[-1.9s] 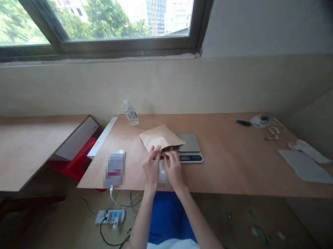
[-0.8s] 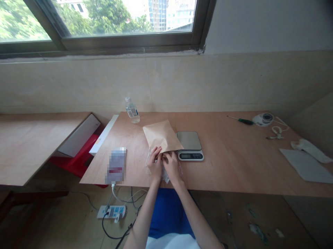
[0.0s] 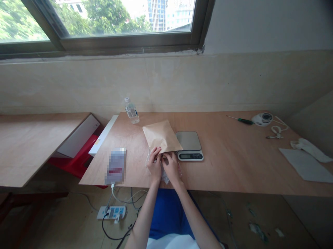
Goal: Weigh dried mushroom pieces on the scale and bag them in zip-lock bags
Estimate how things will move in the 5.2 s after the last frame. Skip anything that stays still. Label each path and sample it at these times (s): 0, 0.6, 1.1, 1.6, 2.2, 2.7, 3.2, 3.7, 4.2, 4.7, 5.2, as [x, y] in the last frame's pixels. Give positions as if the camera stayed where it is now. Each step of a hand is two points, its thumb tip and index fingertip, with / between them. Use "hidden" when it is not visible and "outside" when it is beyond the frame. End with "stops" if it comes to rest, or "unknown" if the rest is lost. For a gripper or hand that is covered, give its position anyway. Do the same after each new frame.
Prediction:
small dried mushroom pieces: hidden hidden hidden hidden hidden [165, 161] [169, 161] [171, 160] [185, 139] stops
right hand: [163, 158]/[160, 153] [164, 158]/[160, 154] [164, 159]/[161, 153] [164, 160]/[161, 155] [167, 161]/[163, 159] [170, 163]/[165, 158] [173, 163]/[168, 157] [174, 162]/[170, 156] [187, 142]/[187, 137] [180, 156]/[174, 154] [162, 149]/[161, 143]

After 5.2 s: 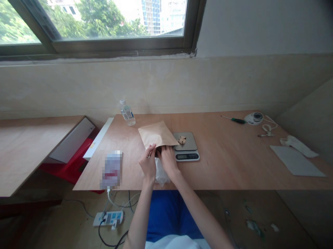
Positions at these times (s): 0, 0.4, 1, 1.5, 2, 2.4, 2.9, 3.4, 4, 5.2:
brown kraft paper pouch: [157, 136] [158, 135] [158, 136] [158, 136] [158, 135] [158, 135] [158, 134] [157, 132] [152, 121] [152, 123]
large dried mushroom slices: hidden hidden [183, 147] [187, 140] [191, 141] stops
round dried mushroom slice: hidden hidden hidden hidden hidden hidden [158, 149] [179, 146] [177, 143] [177, 143]
left hand: [155, 149]/[155, 145] [156, 146]/[156, 142] [152, 142]/[152, 138] [152, 143]/[152, 139] [152, 144]/[153, 140] [154, 146]/[154, 142] [154, 146]/[154, 142] [148, 133]/[148, 130] [139, 109]/[133, 105] [168, 163]/[165, 153]
right hand: [159, 151]/[158, 144] [162, 149]/[158, 144] [183, 154]/[183, 151] [186, 143]/[187, 142] [159, 152]/[153, 150] [158, 148]/[157, 146] [164, 150]/[159, 146] [184, 147]/[182, 146] [191, 143]/[188, 137] [206, 160]/[205, 153]

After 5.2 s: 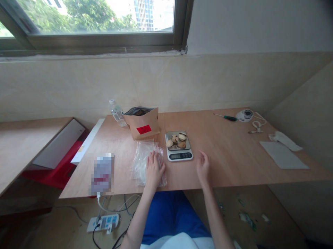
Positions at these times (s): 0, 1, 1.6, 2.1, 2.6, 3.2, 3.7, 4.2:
clear zip-lock bag: hidden [146, 160] [149, 157] [159, 152] [168, 156] [163, 160] [163, 158] [165, 157]
left hand: [162, 163]/[159, 153] [153, 168]/[148, 167] [156, 167]/[158, 168] [167, 169]/[167, 158] [169, 169]/[171, 167] [159, 162]/[159, 166] [157, 155]/[157, 158] [159, 154]/[160, 156]
right hand: [200, 158]/[199, 151] [169, 174]/[164, 171] [159, 169]/[157, 165] [170, 163]/[166, 161] [171, 164]/[171, 164] [185, 150]/[183, 149] [180, 147]/[179, 142] [179, 143]/[179, 139]

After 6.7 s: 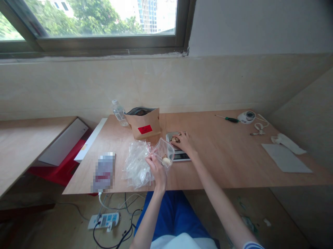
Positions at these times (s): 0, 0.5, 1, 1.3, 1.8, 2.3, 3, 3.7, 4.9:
small dried mushroom pieces: [175, 139] [176, 138] [165, 151] hidden hidden hidden hidden hidden hidden
clear zip-lock bag: [164, 154] [164, 154] [164, 155] [165, 157] [163, 156] [174, 160] [179, 166] stops
left hand: [153, 156]/[155, 156] [153, 156]/[156, 156] [155, 156]/[157, 155] [154, 156]/[157, 158] [151, 158]/[154, 156] [161, 157]/[158, 150] [166, 156]/[168, 158] [165, 157]/[166, 156] [165, 158]/[166, 157]
right hand: [171, 142]/[174, 137] [176, 138]/[176, 138] [167, 149]/[169, 146] [160, 148]/[162, 145] [166, 165]/[173, 144] [187, 155]/[180, 152] [187, 160]/[185, 159] [194, 158]/[192, 157] [196, 158]/[193, 156]

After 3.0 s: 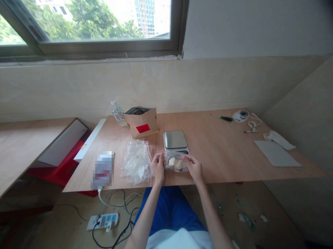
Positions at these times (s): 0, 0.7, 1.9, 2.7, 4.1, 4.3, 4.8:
left hand: [162, 154]/[165, 155] [162, 155]/[163, 154] [162, 155]/[163, 154] [161, 155]/[162, 155] [169, 155]/[170, 154] [169, 155]/[169, 155] [174, 159]/[175, 158]
right hand: [183, 157]/[181, 156] [189, 155]/[188, 154] [191, 155]/[189, 153] [187, 155]/[186, 153] [190, 154]/[189, 154] [192, 154]/[190, 154] [179, 156]/[178, 160]

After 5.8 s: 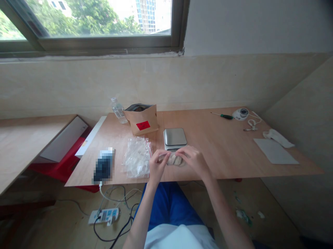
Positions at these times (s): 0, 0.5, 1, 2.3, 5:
clear zip-lock bag: [174, 159] [175, 160] [176, 160] [176, 159] [199, 143]
left hand: [169, 155]/[170, 155] [166, 154]/[168, 154] [168, 154]/[169, 153] [172, 156]/[174, 155] [108, 163]/[88, 164]
right hand: [178, 154]/[177, 157] [183, 153]/[182, 158] [188, 152]/[185, 157] [180, 152]/[177, 157] [198, 130]/[198, 125]

